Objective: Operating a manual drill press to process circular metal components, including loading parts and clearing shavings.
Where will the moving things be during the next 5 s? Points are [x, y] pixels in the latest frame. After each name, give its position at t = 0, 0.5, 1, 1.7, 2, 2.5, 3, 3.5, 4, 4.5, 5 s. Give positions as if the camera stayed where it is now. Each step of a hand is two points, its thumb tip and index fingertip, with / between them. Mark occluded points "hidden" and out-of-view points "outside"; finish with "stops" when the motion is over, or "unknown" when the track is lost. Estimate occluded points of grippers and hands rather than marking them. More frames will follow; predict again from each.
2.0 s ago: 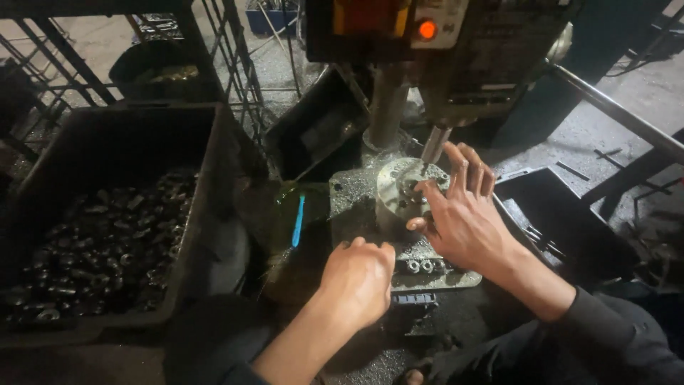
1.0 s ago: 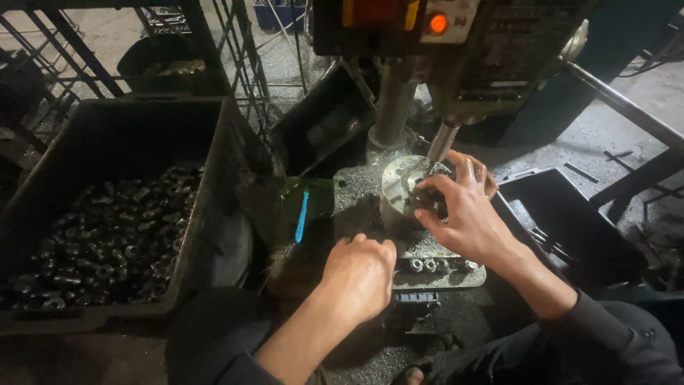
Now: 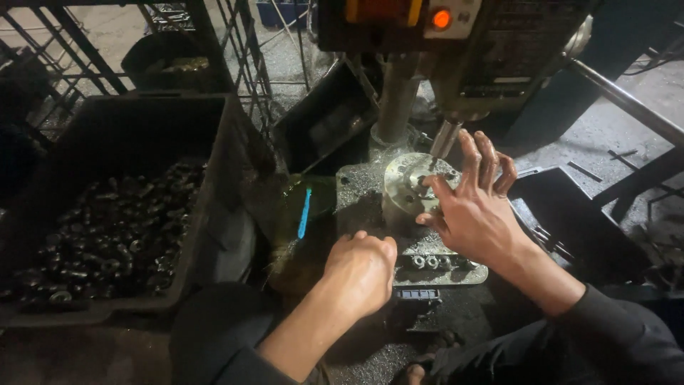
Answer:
slotted swivel plate of round fixture: [421, 184] [420, 184] [444, 188] stops
small metal hex nut: hidden hidden hidden hidden hidden [414, 162] [434, 177] [429, 180] [425, 181] [433, 175] [433, 175]
left hand: [380, 283]/[381, 265] [381, 268]/[384, 262] [325, 220]/[343, 204] [86, 217]/[81, 217] [79, 203]/[68, 204] [400, 181]/[405, 115] [412, 181]/[416, 126] [414, 178]/[415, 133] [416, 180]/[414, 152] [361, 155]/[377, 116] [319, 152]/[318, 126]
right hand: [419, 221]/[428, 183] [416, 191]/[426, 186] [530, 212]/[541, 198] [536, 225]/[547, 212] [532, 226]/[538, 212] [518, 228]/[531, 215] [517, 225]/[525, 212] [507, 230]/[513, 217] [499, 232]/[503, 223] [487, 240]/[494, 208] [482, 243]/[500, 204]

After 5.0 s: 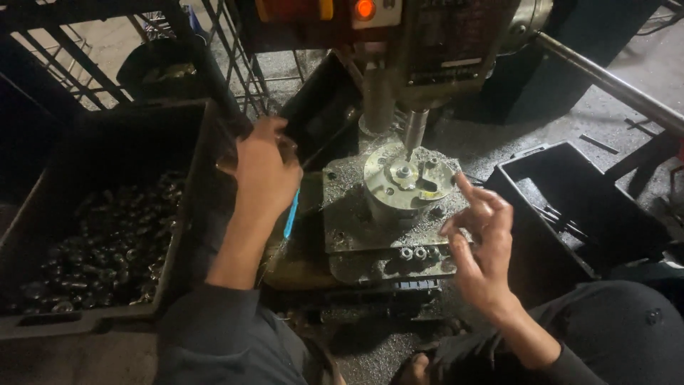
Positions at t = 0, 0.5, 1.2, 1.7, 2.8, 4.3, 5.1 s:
blue toothbrush: [292, 212] [292, 212] [294, 201] [295, 196] [292, 204] [392, 200] [305, 196]
drill press feed handle with red knob: [618, 86] [618, 86] [618, 86] [618, 86] [618, 86] [533, 99] [578, 100]
left hand: [290, 155]/[287, 128] [293, 158]/[297, 140] [304, 231]/[291, 205] [300, 227]/[287, 207] [288, 210]/[288, 222] [379, 237]/[383, 206] [309, 245]/[300, 208]
right hand: [458, 235]/[472, 194] [434, 252]/[439, 221] [441, 254]/[441, 249] [441, 257]/[439, 245] [435, 257]/[432, 245] outside [565, 191]/[601, 165]

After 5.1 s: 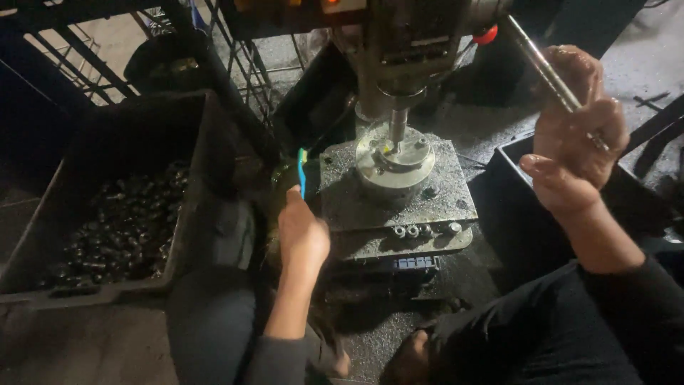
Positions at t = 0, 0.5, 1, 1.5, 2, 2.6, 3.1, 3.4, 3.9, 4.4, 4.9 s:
blue toothbrush: [301, 179] [296, 183] [296, 186] [294, 193] stops
drill press feed handle with red knob: [547, 73] [570, 58] stops
left hand: [306, 223]/[297, 190] [300, 210]/[283, 191] [313, 211]/[272, 185] [264, 154]/[267, 124] [274, 137]/[279, 119] [276, 144]/[280, 129] [275, 151]/[279, 136] [277, 153]/[281, 139] [325, 183]/[337, 150] [423, 289]/[433, 282] [418, 344]/[416, 313]
right hand: [532, 159]/[562, 133] [484, 207]/[523, 146] [431, 237]/[420, 214] [429, 222]/[415, 216] [422, 219]/[413, 220] [419, 220]/[411, 219] [435, 212]/[429, 213] [470, 202]/[472, 193] [482, 215]/[479, 205] [474, 216]/[472, 201] [470, 209]/[470, 204]

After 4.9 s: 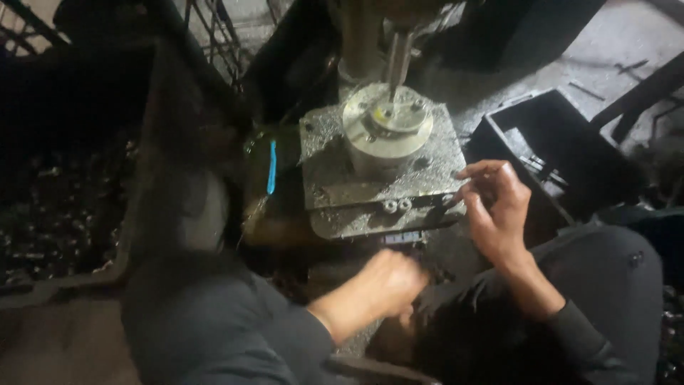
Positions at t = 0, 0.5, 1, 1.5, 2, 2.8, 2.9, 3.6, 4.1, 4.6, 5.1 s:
small metal hex nut: [389, 112] [389, 112] [389, 112] [389, 112] [389, 112] [389, 112] [389, 112] [380, 122] [384, 120] [363, 125] [597, 282]
left hand: [408, 321]/[405, 289] [405, 299]/[431, 280] [393, 279]/[397, 286] [399, 279]/[413, 263] [333, 116]/[341, 94] [343, 135]/[358, 76] [345, 134]/[348, 71] [382, 136]/[362, 76] [387, 127]/[375, 81] [364, 131]/[352, 108] [575, 296]/[622, 231]
right hand: [469, 182]/[470, 176] [469, 179]/[471, 171] [464, 176]/[466, 166] [450, 178]/[447, 145] [424, 117]/[422, 69] [425, 182]/[429, 169] [429, 194]/[426, 167] [417, 205]/[424, 183] [406, 204]/[425, 186] [421, 209]/[435, 198] [504, 275]/[507, 257]

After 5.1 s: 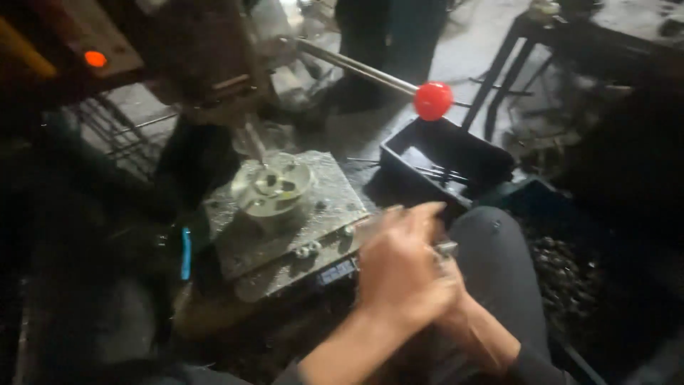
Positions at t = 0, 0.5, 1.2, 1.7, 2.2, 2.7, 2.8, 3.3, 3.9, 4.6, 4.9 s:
small metal hex nut: hidden hidden hidden hidden hidden hidden hidden [26, 254] [233, 167] [270, 174] [271, 175]
left hand: [434, 267]/[442, 208] [380, 246]/[387, 211] [87, 254]/[67, 241] [1, 301]/outside [10, 359]/[28, 358] [17, 355]/[26, 353] [12, 357]/[23, 353] [30, 259]/[19, 226] [244, 177]/[229, 148] [261, 184]/[252, 158] [272, 178]/[255, 153]
right hand: [416, 269]/[413, 253] [386, 290]/[376, 260] [238, 225]/[253, 189] [279, 218]/[271, 176] [279, 233]/[289, 228] [320, 220]/[315, 208] [320, 220]/[313, 211] [320, 221]/[313, 217] [321, 217]/[317, 215] [328, 212]/[320, 208] [326, 214]/[318, 210]

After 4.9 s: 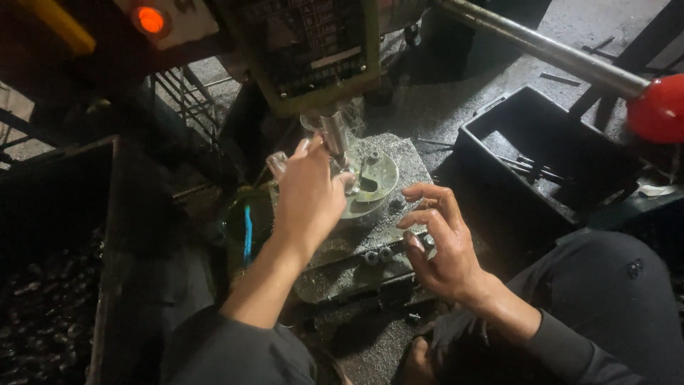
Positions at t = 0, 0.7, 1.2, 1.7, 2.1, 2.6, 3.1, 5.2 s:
blue toothbrush: [248, 233] [248, 233] [248, 233] [248, 233] [247, 226] [248, 217] [231, 212] [338, 198]
drill press feed handle with red knob: [541, 46] [541, 46] [541, 46] [541, 46] [541, 46] [541, 46] [541, 46] outside
slotted swivel plate of round fixture: [367, 180] [367, 180] [363, 177] [357, 173] stops
left hand: [344, 174]/[328, 142] [341, 176]/[332, 168] [264, 159]/[275, 134] [228, 203]/[225, 189] [257, 251]/[233, 241] [260, 243]/[237, 227] [250, 262]/[221, 230] [338, 242]/[329, 201]
right hand: [409, 233]/[402, 227] [406, 241]/[392, 227] [399, 267]/[387, 243] [393, 266]/[388, 258] [391, 274]/[376, 249] [402, 269]/[396, 269] [405, 272]/[397, 270] outside

